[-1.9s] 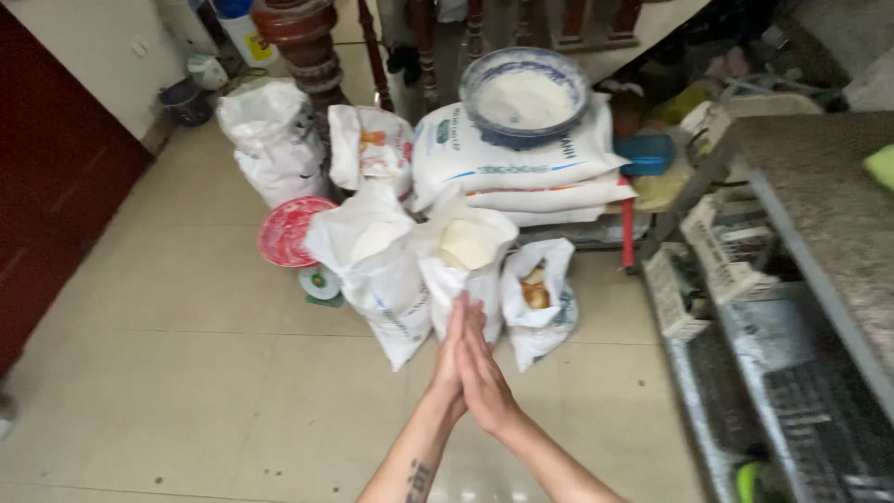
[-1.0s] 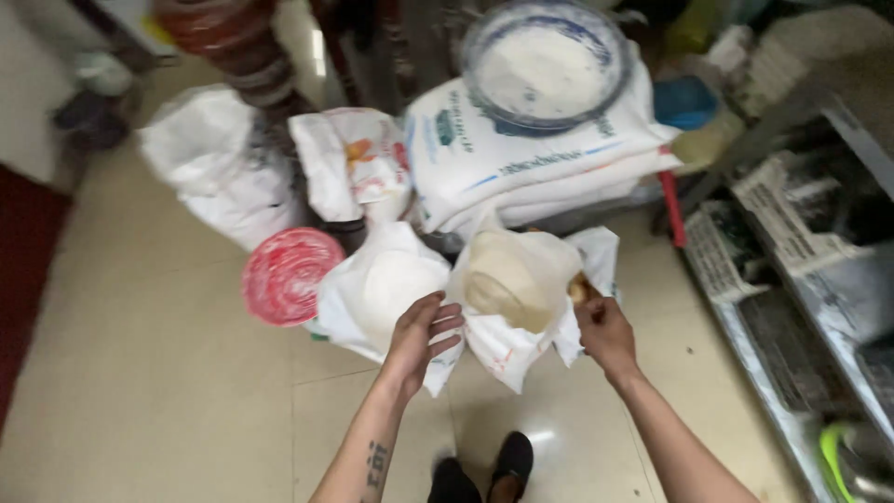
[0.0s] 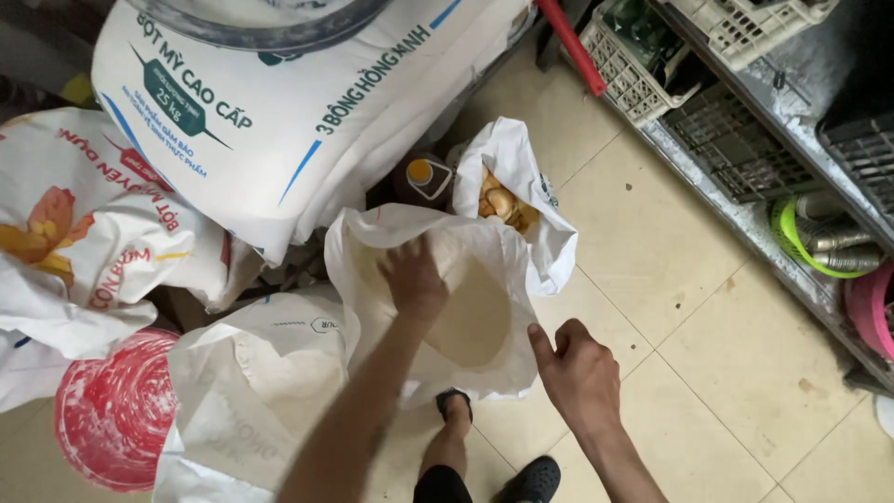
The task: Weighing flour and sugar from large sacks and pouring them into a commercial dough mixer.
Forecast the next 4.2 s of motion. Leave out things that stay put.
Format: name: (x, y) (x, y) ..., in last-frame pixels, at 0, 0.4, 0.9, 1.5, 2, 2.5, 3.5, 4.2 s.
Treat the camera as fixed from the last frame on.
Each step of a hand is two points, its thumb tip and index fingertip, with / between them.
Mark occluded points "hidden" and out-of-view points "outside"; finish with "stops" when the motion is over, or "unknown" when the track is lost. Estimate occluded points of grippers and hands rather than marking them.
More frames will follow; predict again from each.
translucent plastic scoop bowl: (416, 272) (403, 279) (427, 280) (452, 277) (469, 318) (476, 321) (423, 353) (81, 496)
left hand: (430, 278)/(421, 228) (408, 299)/(419, 255) (452, 304)/(420, 265) (437, 274)/(432, 238) (463, 309)/(452, 277) (438, 312)/(441, 284) (374, 388)/(376, 351) outside/(66, 501)
right hand: (537, 331)/(557, 359) (527, 330)/(530, 358) (527, 333)/(533, 358) (533, 333)/(542, 364) (530, 338)/(535, 365) (530, 350)/(535, 370) outside outside

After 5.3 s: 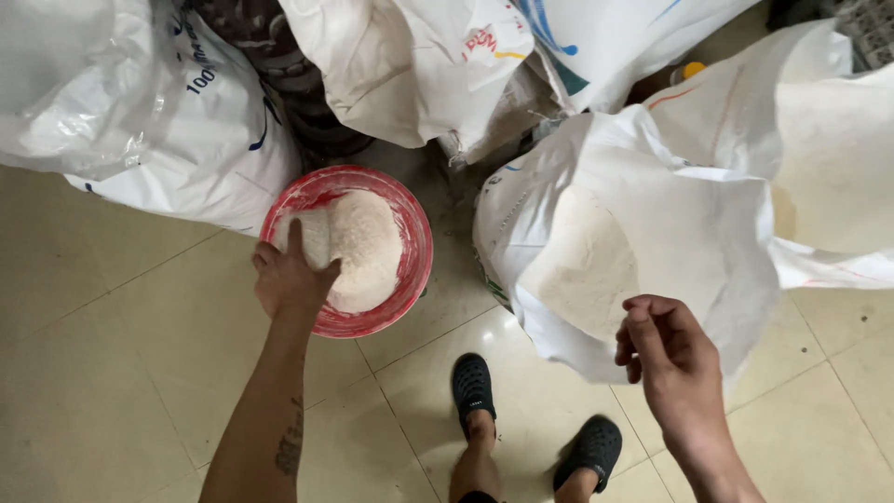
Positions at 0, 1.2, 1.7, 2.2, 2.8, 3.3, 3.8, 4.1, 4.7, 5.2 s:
translucent plastic scoop bowl: (307, 245) (774, 151) (752, 172) (692, 175) (719, 169) (696, 239) (758, 220) (767, 184) (798, 166) (644, 207)
left hand: (338, 263)/(292, 222) (810, 144)/(634, 139) (717, 216)/(769, 150) (683, 214)/(713, 166) (693, 173)/(726, 148) (688, 217)/(668, 196) (731, 195)/(720, 185) (738, 177)/(720, 151) (750, 183)/(741, 174) (586, 258)/(573, 234)
right hand: (635, 315)/(624, 312) outside outside outside outside outside outside outside outside (867, 388)/(836, 402)

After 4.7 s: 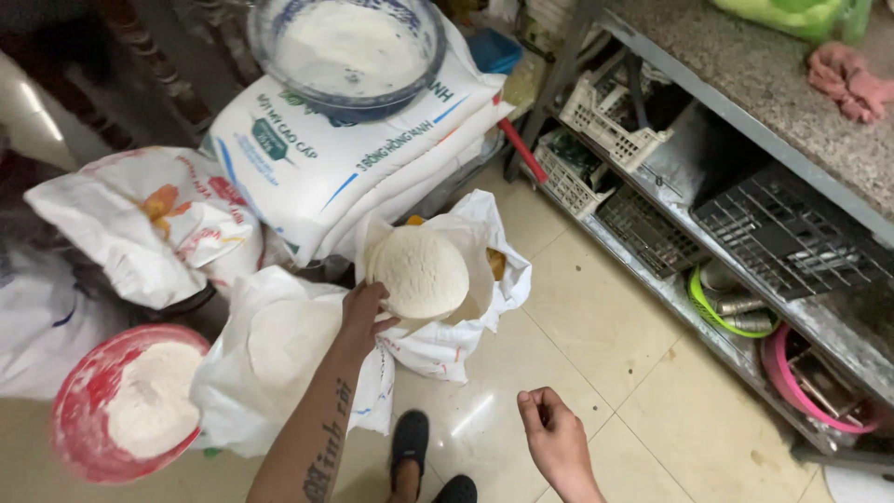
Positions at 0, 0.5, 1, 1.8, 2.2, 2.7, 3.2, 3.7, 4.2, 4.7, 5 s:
translucent plastic scoop bowl: (418, 275) (251, 330) (61, 438) (85, 453) (94, 434) (107, 420) (33, 421) (189, 360) (293, 324) (288, 341) (305, 341)
left hand: (383, 292)/(389, 286) (192, 374)/(217, 357) outside/(26, 468) (46, 445)/(74, 420) (104, 408)/(61, 419) (121, 428)/(97, 400) outside (167, 381)/(117, 342) (288, 338)/(322, 316) (299, 373)/(290, 325) (321, 372)/(309, 325)
right hand: (524, 398)/(522, 415) (412, 423)/(414, 438) (287, 496)/outside outside outside outside outside (327, 484)/outside (329, 402)/(337, 440) (344, 394)/(340, 427) (343, 395)/(341, 432)

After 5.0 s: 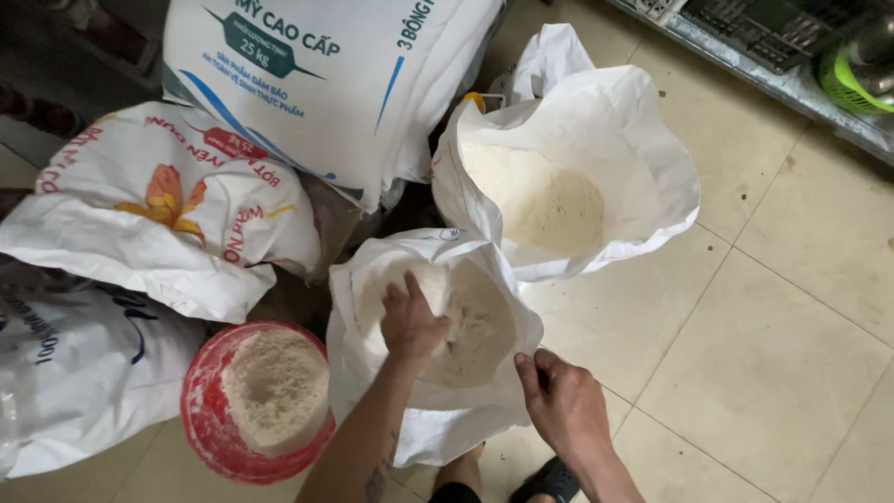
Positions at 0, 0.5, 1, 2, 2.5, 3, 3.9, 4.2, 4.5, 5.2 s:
translucent plastic scoop bowl: (409, 293) (463, 335) (468, 331) (346, 442) (216, 493) (241, 484) (228, 489) (226, 490) (234, 487) outside
left hand: (441, 321)/(405, 274) (441, 323)/(435, 292) (436, 329)/(426, 304) outside/(306, 469) outside (204, 481)/(166, 484) (228, 474)/(188, 457) (233, 473)/(196, 462) (246, 478)/(213, 456) outside
right hand: (521, 359)/(537, 400) (524, 370)/(537, 409) (526, 375)/(539, 404) outside outside outside outside outside outside outside

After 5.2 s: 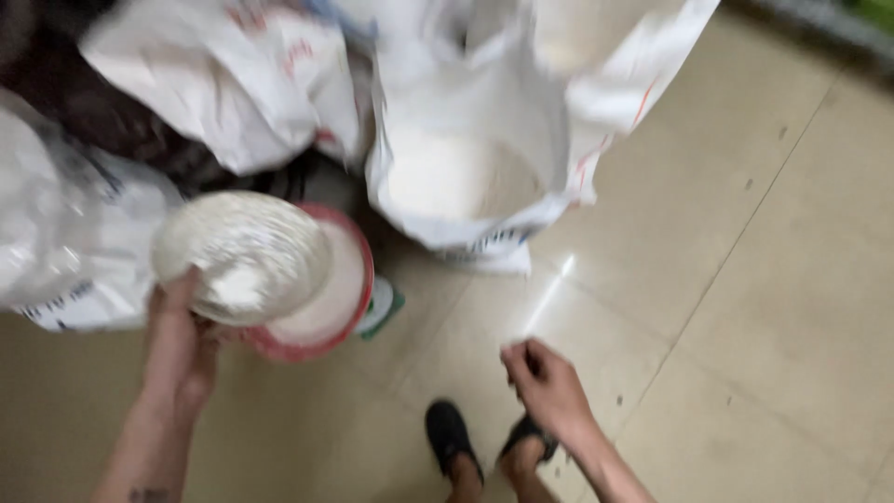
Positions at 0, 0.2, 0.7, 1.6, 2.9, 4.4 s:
translucent plastic scoop bowl: (242, 258) (315, 203) (465, 147) hidden hidden hidden
small metal bowl: hidden hidden hidden hidden (159, 231) (53, 241)
left hand: (189, 276)/(185, 264) (253, 207)/(248, 194) (414, 162)/(403, 151) outside (157, 228)/(148, 233) (20, 272)/(46, 264)
right hand: (508, 353)/(505, 373) (555, 386)/(553, 401) (576, 326)/(568, 340) (0, 174)/outside (49, 238)/(59, 253) (44, 251)/(73, 261)

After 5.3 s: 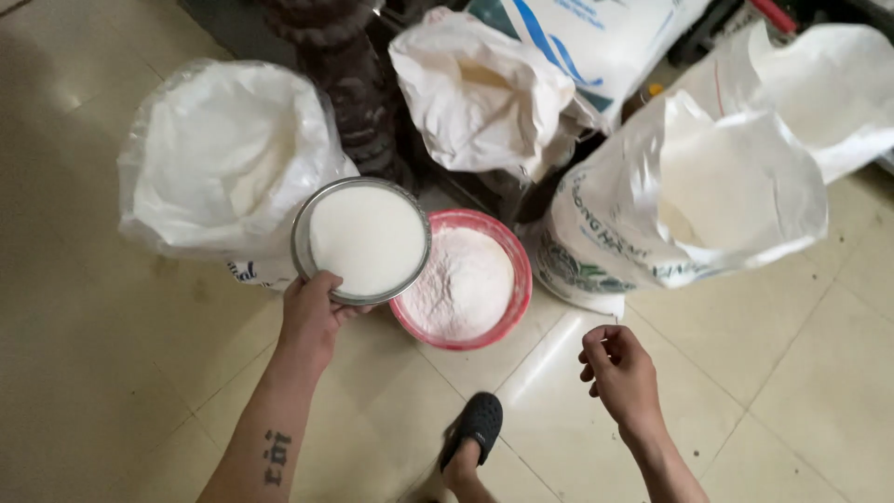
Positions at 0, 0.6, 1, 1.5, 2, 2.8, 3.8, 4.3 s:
small metal bowl: (362, 240) (399, 258) (415, 266) (421, 273) (402, 282) (398, 277) (410, 280) (405, 273)
left hand: (333, 284)/(344, 271) (379, 285)/(366, 276) (398, 300)/(381, 276) (404, 301)/(389, 275) (388, 310)/(369, 287) (382, 287)/(369, 275) (391, 289)/(383, 274) (384, 281)/(377, 273)
right hand: (591, 341)/(586, 344) (571, 379)/(568, 382) (559, 351)/(555, 350) (561, 347)/(557, 347) stops

